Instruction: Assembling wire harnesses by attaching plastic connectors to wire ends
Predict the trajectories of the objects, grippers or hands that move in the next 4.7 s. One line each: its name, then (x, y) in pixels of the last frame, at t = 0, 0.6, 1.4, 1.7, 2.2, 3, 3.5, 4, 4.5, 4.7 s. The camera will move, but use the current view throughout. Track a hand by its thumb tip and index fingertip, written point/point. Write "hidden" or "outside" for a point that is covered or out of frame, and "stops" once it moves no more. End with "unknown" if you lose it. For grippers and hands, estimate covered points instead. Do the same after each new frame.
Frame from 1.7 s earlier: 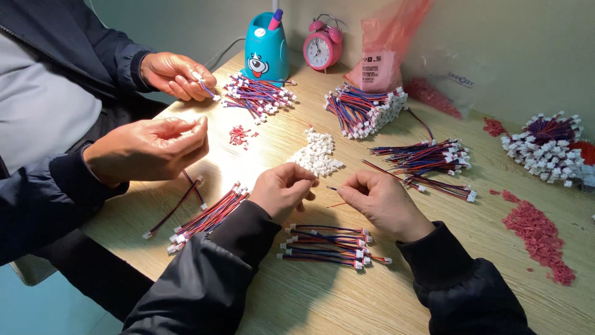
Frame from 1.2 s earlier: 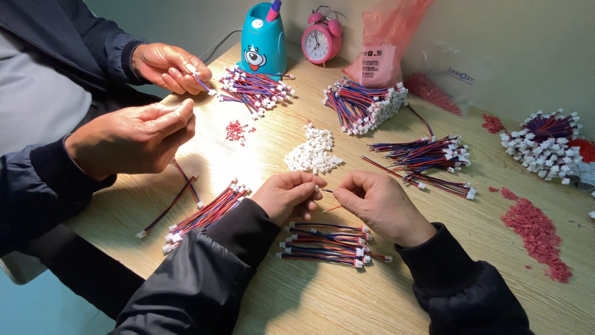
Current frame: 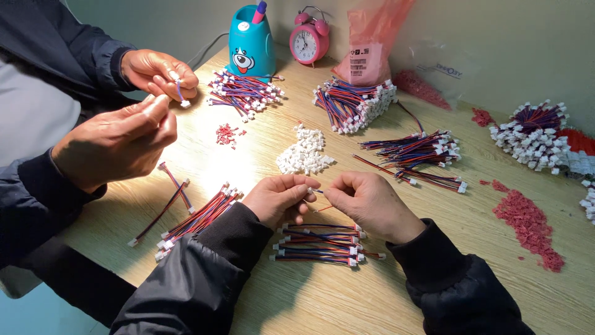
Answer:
red, blue and black wire harness: (325, 197) (326, 199) (322, 193) (323, 187) (333, 187) (335, 188) (331, 190) stops
right hand: (329, 194)/(331, 201) (328, 196)/(331, 203) (327, 190)/(326, 195) (320, 189)/(319, 185) (326, 189)/(329, 192) (327, 190)/(329, 192) (320, 191)/(325, 194) stops

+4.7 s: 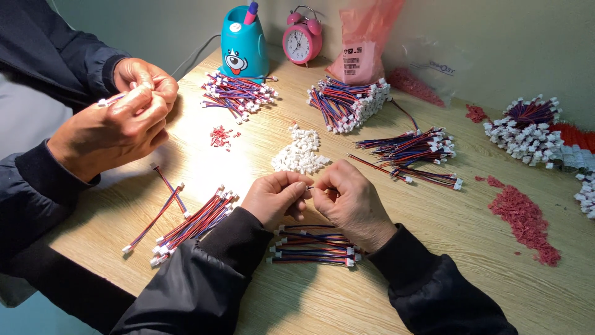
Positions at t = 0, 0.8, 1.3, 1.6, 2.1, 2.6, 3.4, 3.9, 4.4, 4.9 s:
red, blue and black wire harness: (324, 190) (315, 213) (318, 221) stops
red, blue and black wire harness: (378, 167) (378, 167) (382, 168) (409, 175) (394, 186) (388, 190) (307, 169) (329, 176) (325, 185) (325, 179)
left hand: (305, 184)/(310, 180) (291, 207)/(297, 198) (309, 238)/(310, 228) (309, 228)/(315, 216) (341, 213)/(343, 179) (366, 204)/(357, 171) (318, 174)/(319, 162) (324, 182)/(324, 178) (315, 188)/(317, 186) (315, 183)/(314, 176)
right hand: (314, 189)/(319, 192) (420, 189)/(422, 182) (403, 185)/(405, 177) (413, 176)/(419, 185) (425, 159)/(416, 165) (419, 168)/(401, 166) (387, 166)/(384, 154) (342, 165)/(344, 163) (339, 172)/(337, 164) (338, 179)/(340, 191)

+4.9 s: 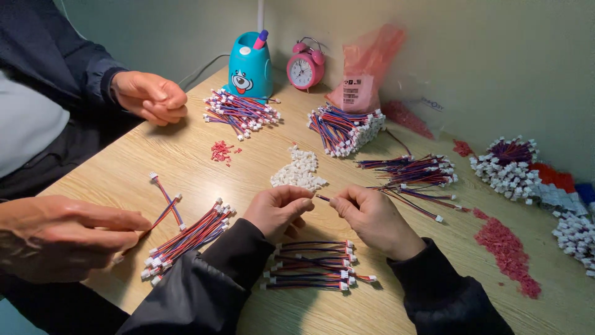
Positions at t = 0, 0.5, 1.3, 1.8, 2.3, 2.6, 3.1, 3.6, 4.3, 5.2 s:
red, blue and black wire harness: (324, 198) (320, 201) (330, 209) (336, 207) (334, 208) (331, 212) (332, 212) (330, 214) (322, 216) (322, 216)
left hand: (312, 202)/(311, 195) (312, 198)/(311, 199) (299, 193)/(303, 186) (287, 202)/(297, 195) (287, 206)/(289, 197) (297, 206)/(294, 205) (310, 209)/(307, 210) (301, 201)/(304, 194) (305, 200)/(309, 202) (307, 202)/(310, 204)
right hand: (334, 200)/(336, 211) (328, 201)/(327, 209) (330, 204)/(329, 207) (338, 205)/(339, 208) (337, 206)/(337, 210) (334, 211)/(333, 212) (334, 210)/(333, 211) (332, 212)/(331, 214) (323, 215)/(322, 219) (324, 216)/(325, 217)

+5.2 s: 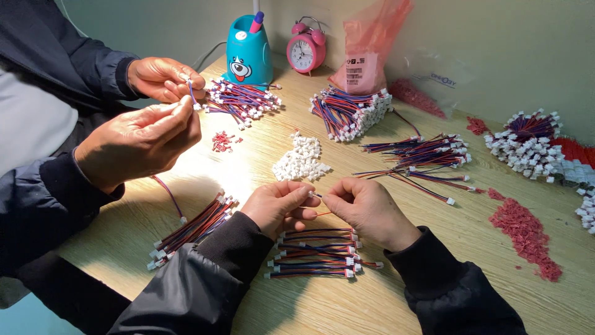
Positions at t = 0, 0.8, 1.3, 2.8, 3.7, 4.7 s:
red, blue and black wire harness: (325, 203) (325, 204) (317, 193) (311, 191) stops
small white plastic connector: (311, 194) (311, 196) (300, 187) stops
left hand: (309, 189)/(313, 190) (308, 190)/(313, 191) (297, 182)/(303, 183) stops
right hand: (327, 202)/(328, 204) (326, 203)/(327, 207) (319, 194)/(319, 195) (311, 188)/(315, 192) (310, 189)/(312, 192) (310, 190)/(312, 196)

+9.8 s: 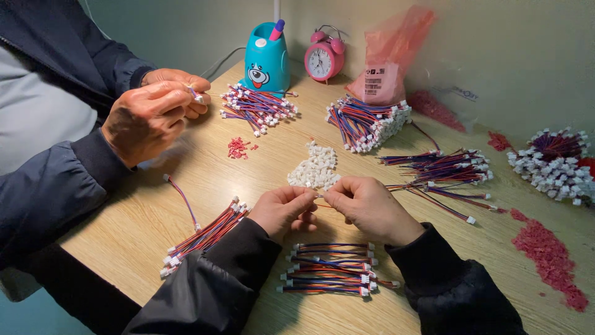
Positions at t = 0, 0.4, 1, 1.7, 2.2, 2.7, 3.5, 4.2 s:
right hand: (327, 197)/(330, 203) (325, 198)/(328, 204) (326, 197)/(328, 203) (325, 200)/(328, 207) (325, 199)/(327, 205) (325, 201)/(330, 207) (321, 199)/(324, 206) (318, 201)/(317, 196)

